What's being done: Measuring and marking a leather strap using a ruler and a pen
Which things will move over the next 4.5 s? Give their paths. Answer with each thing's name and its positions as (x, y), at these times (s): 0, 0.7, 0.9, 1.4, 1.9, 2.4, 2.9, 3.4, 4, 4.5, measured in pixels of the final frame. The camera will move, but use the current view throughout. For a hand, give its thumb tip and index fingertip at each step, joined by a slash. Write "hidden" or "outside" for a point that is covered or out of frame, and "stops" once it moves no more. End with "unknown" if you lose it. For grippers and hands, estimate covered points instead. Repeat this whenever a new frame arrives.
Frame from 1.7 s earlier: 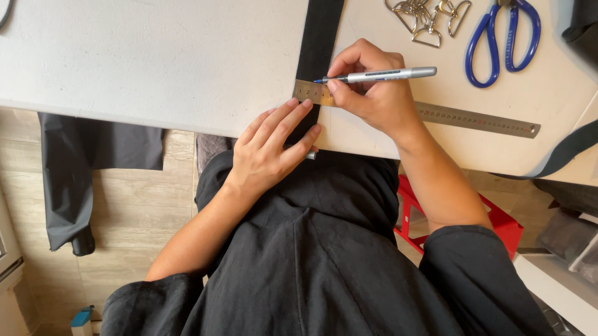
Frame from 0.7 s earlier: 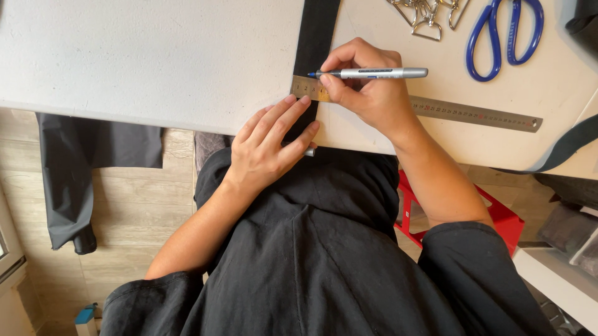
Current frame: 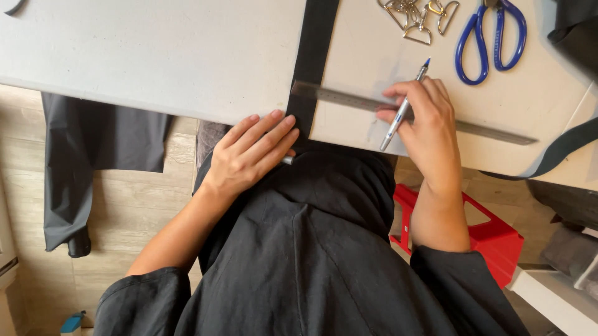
steel ruler: (415, 116) (438, 91) (430, 90) (422, 100) (419, 100) (418, 101) (418, 100) (422, 102) (413, 99) (414, 99)
silver pen with blue tip: (406, 105) (438, 77) (417, 83) (407, 102) (404, 102) (402, 102) (402, 101) (369, 70) (364, 69) (364, 72)
black leather strap: (313, 47) (329, 26) (322, 43) (313, 51) stops
silver pen cap: (288, 160) (317, 95) (309, 121) (312, 143) (309, 143) (309, 143) (310, 142) (306, 144) stops
left hand: (296, 149)/(298, 134) (302, 80)/(317, 66) (295, 99)/(305, 86) (317, 125)/(312, 107) (316, 125)/(313, 108) (317, 123)/(314, 108) (318, 123)/(315, 106) (310, 123)/(311, 110) stops
right hand: (375, 110)/(389, 93) (411, 70)/(418, 68) (393, 74)/(400, 72) (374, 101)/(389, 82) (372, 100)/(382, 82) (372, 99)/(379, 84) (371, 98)/(380, 83) (324, 75)/(323, 75) stops

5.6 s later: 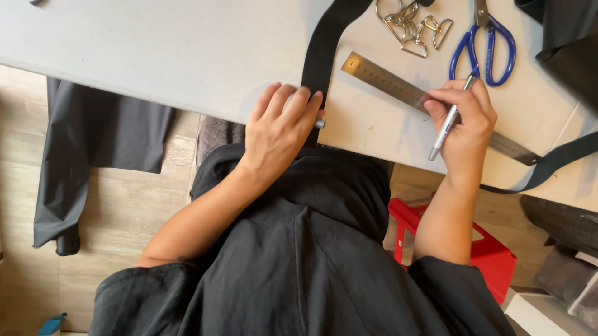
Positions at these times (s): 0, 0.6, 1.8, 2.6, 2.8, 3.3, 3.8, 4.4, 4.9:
steel ruler: (432, 106) (426, 114) (417, 128) (414, 132) (415, 131) (415, 130) (414, 130) (401, 128) (417, 132)
silver pen with blue tip: (452, 116) (413, 120) (406, 136) (404, 136) (403, 136) (401, 135) (402, 134) (420, 134) (372, 103)
black leather strap: (322, 45) (336, 38) (333, 40) (332, 44) stops
silver pen cap: (320, 123) (305, 157) (312, 164) stops
left hand: (324, 105)/(319, 96) (320, 141)/(316, 127) (324, 157)/(324, 130) (324, 156)/(324, 131) (325, 156)/(324, 131) (325, 155)/(323, 130) stops
right hand: (426, 94)/(433, 92) (386, 105)/(391, 103) (376, 125)/(386, 115) (373, 125)/(383, 117) (373, 124)/(382, 116) (372, 123)/(379, 114) (374, 124)/(380, 113) (409, 125)/(380, 95) (333, 101)/(338, 99)

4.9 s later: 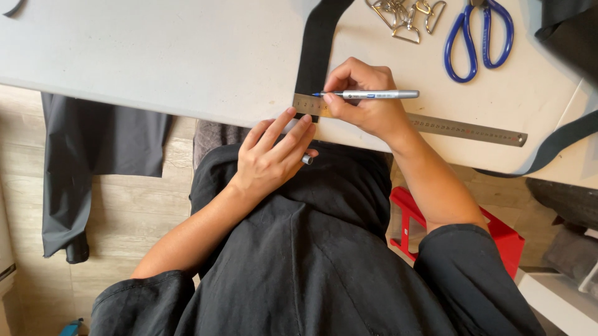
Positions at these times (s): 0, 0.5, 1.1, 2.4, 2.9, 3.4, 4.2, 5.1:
steel ruler: (414, 122) (413, 121) (413, 121) (437, 129) (532, 123) (526, 132) (468, 121) (438, 103)
silver pen with blue tip: (366, 94) (361, 94) (360, 93) (465, 139) (561, 162) (550, 163) (491, 143) (463, 112)
black leather strap: (319, 35) (318, 37) (318, 36) (327, 36) outside (401, 69) (438, 61) (355, 55)
silver pen cap: (307, 160) (307, 160) (308, 159) (327, 192) (303, 89) (397, 134) (310, 15) (170, 47)
left hand: (316, 149)/(314, 127) (317, 149)/(314, 127) (317, 149)/(315, 127) (345, 188)/(348, 166) (298, 65)/(336, 63) (403, 118)/(418, 112) (304, 9)/outside (176, 42)/(165, 15)
right hand: (326, 94)/(330, 92) (320, 97)/(325, 93) (321, 95)/(325, 91) (441, 128)/(446, 126) (543, 132)/(559, 131) (540, 135)/(545, 131) (475, 126)/(486, 110) (422, 111)/(440, 86)

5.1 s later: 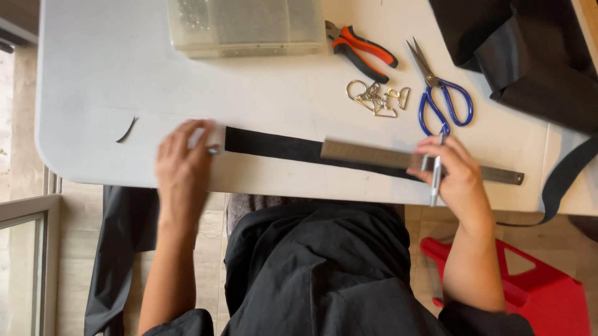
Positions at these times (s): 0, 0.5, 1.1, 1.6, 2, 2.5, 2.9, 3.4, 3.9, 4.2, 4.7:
steel ruler: (416, 163) (432, 129) (352, 159) (321, 169) (315, 166) (318, 163) (321, 162) (320, 164) (325, 191) (343, 192) (360, 125)
silver pen with blue tip: (437, 168) (454, 147) (371, 170) (328, 180) (417, 187) (426, 181) (427, 182) (419, 175) (424, 209) (441, 206) (471, 155)
black leather strap: (318, 151) (318, 151) (324, 166) (316, 152) (318, 149) (325, 148) (329, 149) (330, 154) stops
silver pen cap: (213, 149) (197, 133) stops
left hand: (218, 146)/(212, 131) (213, 130)/(182, 95) (279, 196)/(272, 174) (242, 171)/(240, 153) (232, 168)/(237, 163) (218, 156)/(241, 150) (223, 163)/(240, 165) (315, 180)/(320, 159) (288, 183)/(286, 177) (314, 180)/(310, 175) (357, 197)/(363, 186)
right hand: (406, 170)/(413, 151) (426, 139)/(435, 113) (350, 163)/(348, 146) (311, 177)/(306, 159) (392, 183)/(399, 167) (407, 173)/(410, 169) (412, 172)/(412, 171) (398, 178)/(404, 164) (408, 199)/(407, 195) (412, 207)/(426, 190) (439, 151)/(456, 141)

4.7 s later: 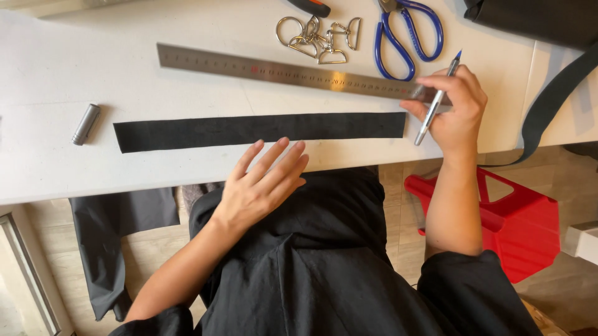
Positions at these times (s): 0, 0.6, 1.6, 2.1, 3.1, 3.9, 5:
steel ruler: (304, 77) (342, 44) (267, 159) (230, 153) (236, 142) (220, 145) (219, 148)
silver pen with blue tip: (438, 98) (462, 105) (384, 149) (405, 139) (402, 140) (371, 143) (371, 146)
black leather strap: (263, 128) (260, 132) (235, 131) (235, 131) (227, 125) (216, 128) (209, 131)
left hand: (304, 172)/(307, 159) (310, 169)/(301, 143) (225, 166)/(229, 152) (188, 161)/(189, 148) (188, 156)/(181, 138) (146, 156)/(142, 152) (84, 166)/(93, 169)
right hand: (400, 98)/(420, 81) (423, 101)/(451, 85) (353, 151)/(361, 134) (371, 143)/(386, 130) (375, 131)/(385, 129) (345, 137)/(354, 131) (348, 136)/(354, 132)

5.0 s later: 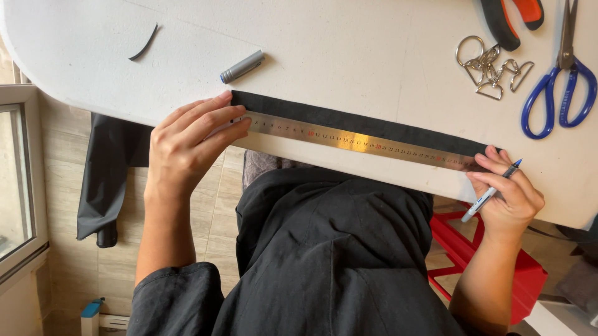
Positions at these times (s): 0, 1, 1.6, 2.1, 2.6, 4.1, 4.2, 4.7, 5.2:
steel ruler: (357, 142) (384, 147) (389, 147) (395, 147) (404, 151) (393, 138) stops
silver pen with blue tip: (491, 190) (510, 200) (511, 201) (515, 204) (532, 206) (401, 156) stops
black leather strap: (363, 124) (398, 131) (407, 131) (417, 134) (426, 138) (383, 112) stops
left hand: (237, 115)/(247, 122) (273, 117)/(280, 120) (277, 107)/(289, 110) (278, 105)/(292, 115) (397, 189)/(412, 171) (287, 134)/(276, 117) stops
right hand: (468, 171)/(477, 170) (484, 180)/(498, 180) (486, 182)/(499, 182) (493, 185)/(500, 186) (499, 192)/(522, 187) (374, 144)/(382, 142) (373, 144)/(384, 142) (373, 137)/(378, 143) (373, 135)/(379, 140)

